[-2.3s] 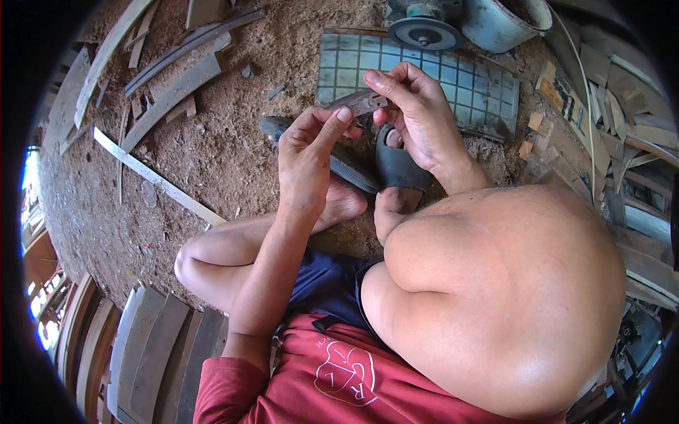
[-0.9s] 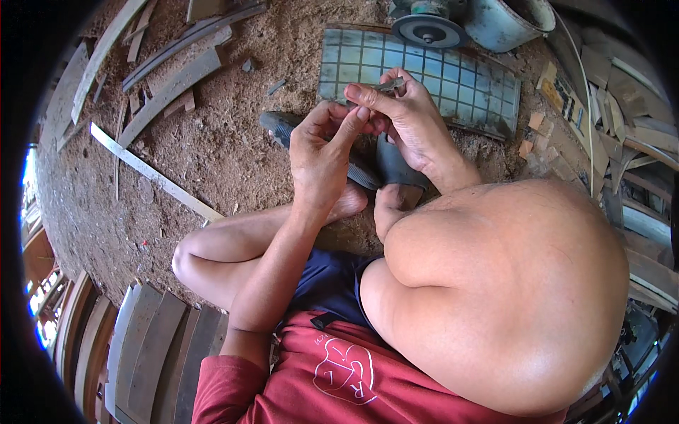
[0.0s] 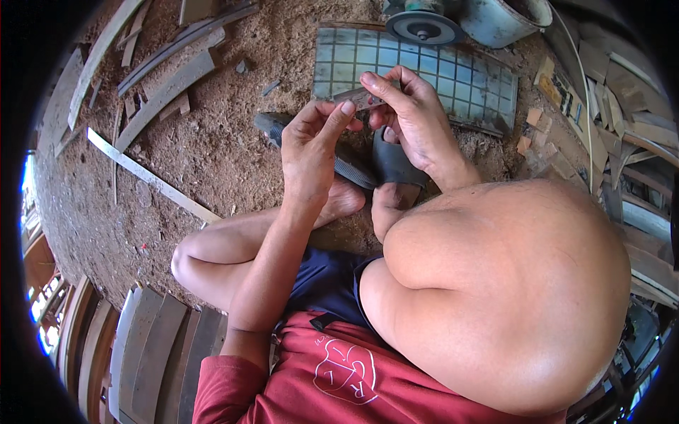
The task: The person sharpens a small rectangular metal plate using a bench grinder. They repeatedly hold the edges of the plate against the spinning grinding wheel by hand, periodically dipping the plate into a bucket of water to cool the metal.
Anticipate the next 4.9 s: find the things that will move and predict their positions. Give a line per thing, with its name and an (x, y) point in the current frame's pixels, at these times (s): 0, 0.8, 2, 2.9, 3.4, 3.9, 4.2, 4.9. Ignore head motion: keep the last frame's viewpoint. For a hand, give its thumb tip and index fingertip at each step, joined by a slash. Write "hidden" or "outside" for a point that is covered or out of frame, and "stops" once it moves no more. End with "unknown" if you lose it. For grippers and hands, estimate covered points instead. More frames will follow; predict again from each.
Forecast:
small slotted metal plate: (358, 100) (369, 97) (379, 47) (380, 47) (383, 46) (386, 46) (387, 46) (392, 47)
left hand: (350, 107)/(349, 112) (352, 100)/(356, 109) (361, 51)/(348, 48) (362, 49)/(351, 46) (365, 46)/(354, 44) (366, 45)/(357, 42) (368, 45)/(357, 42) (375, 46)/(362, 43)
right hand: (366, 78)/(377, 90) (388, 76)/(391, 92) (401, 48)/(401, 51) (404, 47)/(404, 50) (406, 48)/(407, 50) (409, 48)/(409, 51) (410, 49)/(410, 52) (415, 50)/(413, 53)

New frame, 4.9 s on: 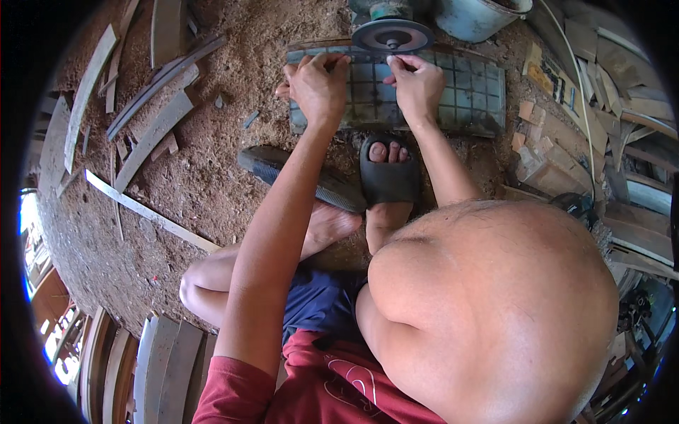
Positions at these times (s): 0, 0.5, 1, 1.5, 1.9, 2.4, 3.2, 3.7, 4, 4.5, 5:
small slotted metal plate: (368, 58) (371, 59) (374, 58) (377, 59) (380, 58) (385, 59) (391, 59) (395, 59) (397, 59) stops
left hand: (350, 60)/(337, 58) (351, 60)/(339, 57) (354, 60)/(344, 57) (355, 60)/(347, 58) (359, 60)/(350, 57) (363, 60)/(353, 58) (370, 60)/(360, 57) (374, 60)/(364, 57) (374, 60)/(365, 59) (380, 61)/(368, 58) (382, 60)/(371, 58)

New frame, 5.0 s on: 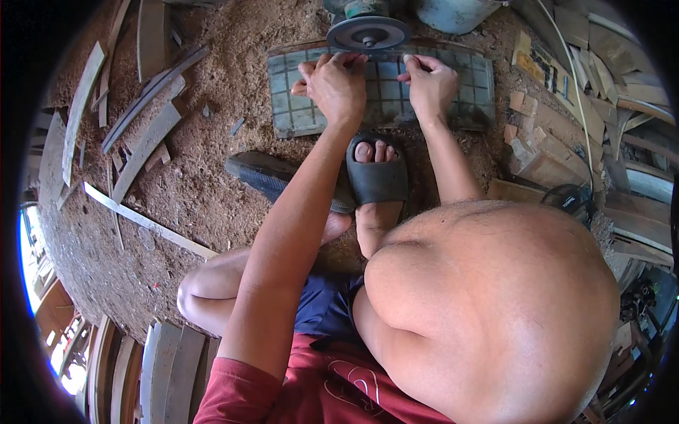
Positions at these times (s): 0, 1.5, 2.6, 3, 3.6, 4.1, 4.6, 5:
small slotted metal plate: (385, 56) (393, 56) (419, 68) (412, 90) (246, 249) (156, 343) (135, 356) (136, 333)
left hand: (364, 58)/(353, 57) (371, 58)/(360, 58) (397, 64)/(385, 63) (403, 139)/(392, 131) (325, 276)/(277, 302) (276, 364)/(221, 387) (253, 343)/(213, 365) (251, 324)/(216, 347)
right hand: (407, 57)/(407, 60) (414, 56)/(414, 60) (438, 70)/(437, 72) (424, 57)/(409, 45) (155, 211)/(136, 123) (125, 357)/(73, 237) unknown

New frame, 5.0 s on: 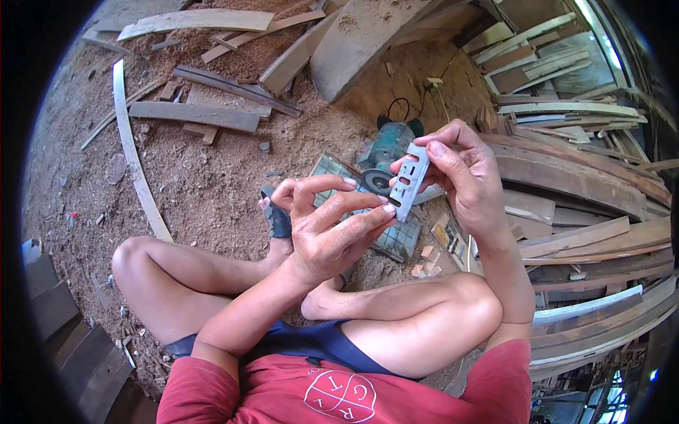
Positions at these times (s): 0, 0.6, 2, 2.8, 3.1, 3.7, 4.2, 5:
small slotted metal plate: (408, 181) (410, 179) (382, 165) (381, 166) (379, 166) (385, 178) (425, 132) hidden
left hand: (386, 224)/(386, 215) (384, 221)/(386, 212) (356, 177)/(348, 170) (358, 175)/(351, 170) (356, 173)/(351, 168) (365, 181)/(359, 178) (354, 150)/(356, 146) (339, 147)/(343, 140)
right hand: (435, 143)/(420, 145) (448, 142)/(421, 139) (418, 153)/(419, 161) (400, 147)/(408, 159) (398, 148)/(411, 159) (391, 156)/(412, 169) (437, 135)/(434, 142) (415, 177)/(413, 176)

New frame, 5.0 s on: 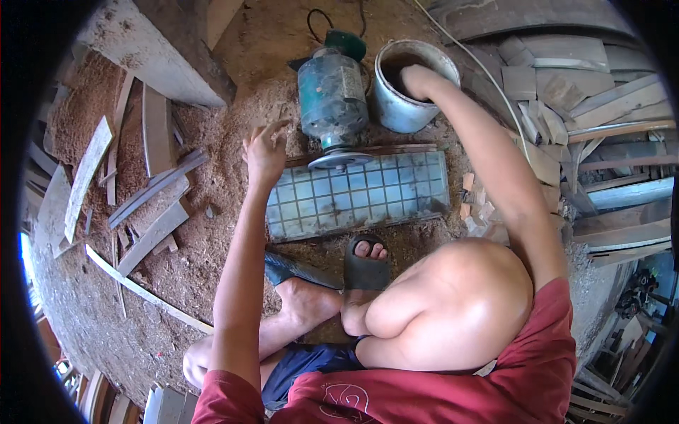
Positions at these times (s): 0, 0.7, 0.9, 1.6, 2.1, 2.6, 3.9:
small slotted metal plate: hidden hidden hidden (274, 156) (389, 55) (399, 70) hidden
left hand: (282, 136)/(282, 122) (286, 157)/(305, 159) (294, 156)/(312, 160) (298, 166)/(301, 163) (267, 173)/(275, 154) (295, 174)/(293, 172) (504, 242)/(499, 213)
right hand: (409, 85)/(407, 83) (406, 81)/(410, 81) (409, 88)/(412, 89) (269, 162)/(285, 156) (393, 56)/(396, 62) (389, 66)/(392, 76) (499, 133)/(494, 121)

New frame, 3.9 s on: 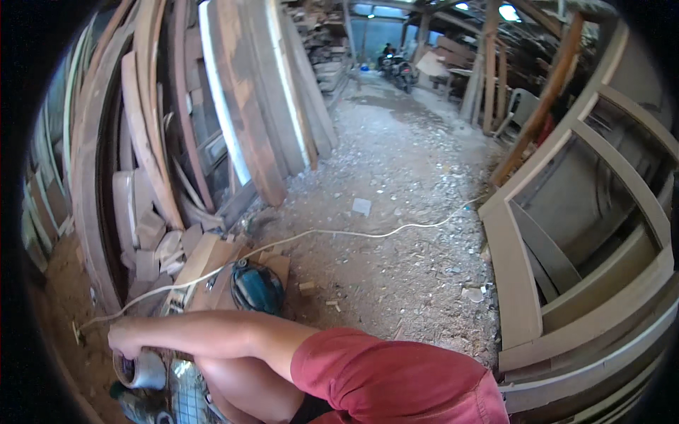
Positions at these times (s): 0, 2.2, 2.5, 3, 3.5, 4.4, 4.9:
small slotted metal plate: hidden hidden (126, 309) (123, 372) (146, 420) (117, 417) (123, 411)
right hand: (128, 355)/(126, 352) (156, 335)/(154, 332) (133, 310)/(132, 307) (127, 369)/(128, 369) (128, 407)/(137, 409) outside (137, 420)/(139, 421)

